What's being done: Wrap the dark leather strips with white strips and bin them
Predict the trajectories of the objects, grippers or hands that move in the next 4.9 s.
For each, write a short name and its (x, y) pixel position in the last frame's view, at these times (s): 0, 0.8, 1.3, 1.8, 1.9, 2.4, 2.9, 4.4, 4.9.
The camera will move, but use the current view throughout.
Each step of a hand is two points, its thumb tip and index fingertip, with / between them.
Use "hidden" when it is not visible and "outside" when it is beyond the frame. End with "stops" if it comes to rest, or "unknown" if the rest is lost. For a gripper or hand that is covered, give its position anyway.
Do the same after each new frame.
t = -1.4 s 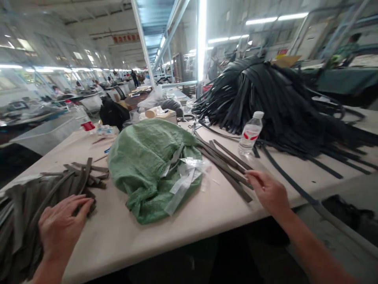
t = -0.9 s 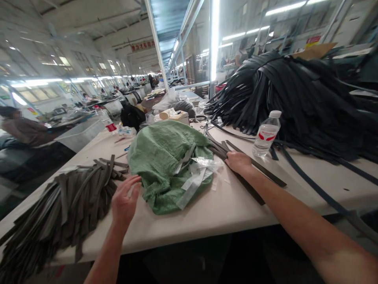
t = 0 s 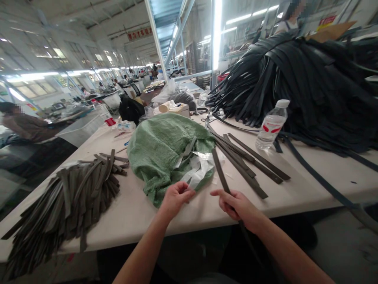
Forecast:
dark leather strip: (233, 207) (218, 182) (231, 219) (224, 223) (220, 219) (209, 220) (200, 216) (40, 222) hidden
translucent white strip: (194, 181) (193, 185) (190, 166) (194, 172) (192, 171) (178, 168) (188, 193) (37, 218) hidden
left hand: (195, 191)/(190, 194) (199, 195)/(199, 199) (190, 169)/(192, 171) (199, 176)/(201, 178) (195, 176)/(198, 178) (193, 189)/(197, 185) (186, 189)/(192, 190) (44, 212)/(49, 209) unknown
right hand: (218, 189)/(212, 196) (208, 178)/(206, 186) (230, 223)/(225, 234) (216, 215)/(213, 229) (215, 221)/(211, 226) (208, 218)/(206, 229) (199, 216)/(200, 228) unknown

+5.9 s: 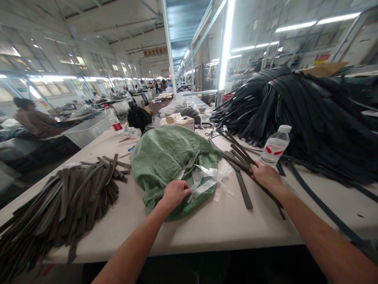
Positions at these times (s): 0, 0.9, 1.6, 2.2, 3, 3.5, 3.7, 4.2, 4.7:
pair of dark leather strips: (254, 170) (213, 201) (205, 189) (237, 230) (230, 232) (223, 226) (216, 240) (214, 229) (210, 225)
translucent white strip: (200, 189) (193, 190) (193, 196) (185, 179) (183, 181) (186, 182) (184, 183) (203, 216) (195, 207)
left hand: (190, 190)/(188, 192) (201, 197)/(192, 194) (199, 205)/(198, 209) (185, 179)/(189, 182) (183, 180)/(187, 182) (192, 186)/(195, 189) (192, 188)/(194, 190) (199, 203)/(204, 205) (196, 205)/(200, 206)
right hand: (251, 166)/(250, 167) (200, 184)/(199, 193) (198, 187)/(198, 196) (225, 227)/(227, 229) (229, 229)/(225, 225) (215, 226)/(213, 228) (212, 237)/(209, 248) (209, 227)/(206, 236) (205, 226)/(204, 235)

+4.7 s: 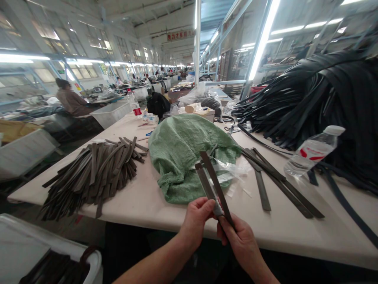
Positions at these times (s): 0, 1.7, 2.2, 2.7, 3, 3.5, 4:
pair of dark leather strips: hidden (264, 171) (271, 179) (298, 207) (314, 241) (276, 255) (262, 259)
translucent white strip: hidden hidden hidden (225, 173) (218, 169) (230, 188) (223, 182)
right hand: (219, 217)/(216, 225) (257, 172)/(260, 174) (250, 174)/(254, 176) (276, 193)/(276, 195) (301, 233)/(291, 227) (272, 258)/(259, 262) (261, 262)/(246, 266)

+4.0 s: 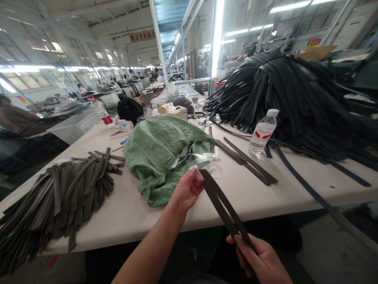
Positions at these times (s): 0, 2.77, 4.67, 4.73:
pair of dark leather strips: (236, 230) (166, 221) hidden hidden
translucent white strip: (198, 174) (156, 220) hidden hidden
left hand: (195, 168)/(198, 170) (144, 205)/(154, 199) unknown
right hand: (235, 233)/(227, 242) (169, 233)/(172, 239) (226, 149)/(230, 149) (225, 149)/(228, 147)

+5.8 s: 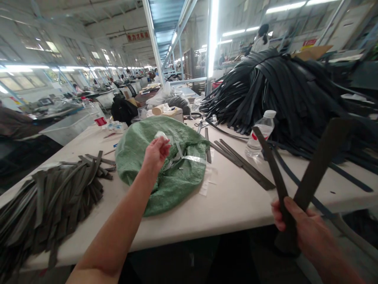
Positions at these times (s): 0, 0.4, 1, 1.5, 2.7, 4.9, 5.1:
pair of dark leather strips: (238, 198) (248, 236) (236, 236) (227, 237) (202, 216) hidden hidden
translucent white strip: (162, 139) (185, 176) (184, 174) (186, 176) (192, 208) hidden hidden
left hand: (165, 137)/(164, 141) (187, 188)/(188, 187) (188, 179)/(189, 181) (197, 191)/(196, 192) (184, 192)/(189, 193) (127, 218)/(131, 209) (180, 202)/(183, 199)

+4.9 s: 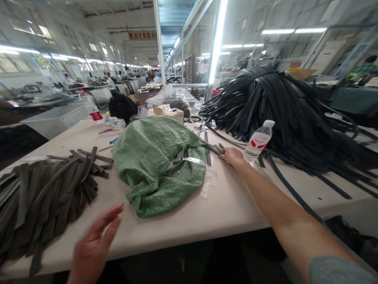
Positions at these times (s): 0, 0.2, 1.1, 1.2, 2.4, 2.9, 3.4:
pair of dark leather strips: (226, 155) (227, 156) (244, 192) (241, 192) (281, 224) (297, 268) (275, 267)
translucent white strip: (206, 189) (206, 189) (208, 187) (210, 187) (220, 179) (224, 177) (221, 177)
left hand: (130, 218)/(132, 208) (184, 202)/(187, 200) (209, 196)/(207, 193) (207, 192)/(206, 194) (216, 176)/(217, 178) (222, 180)/(224, 184) (222, 174)/(224, 179)
right hand: (220, 155)/(223, 153) (219, 153)/(222, 152) (233, 188)/(229, 191) (229, 189)/(226, 193) (272, 213)/(261, 221) (289, 271)/(281, 266) (278, 279)/(272, 263)

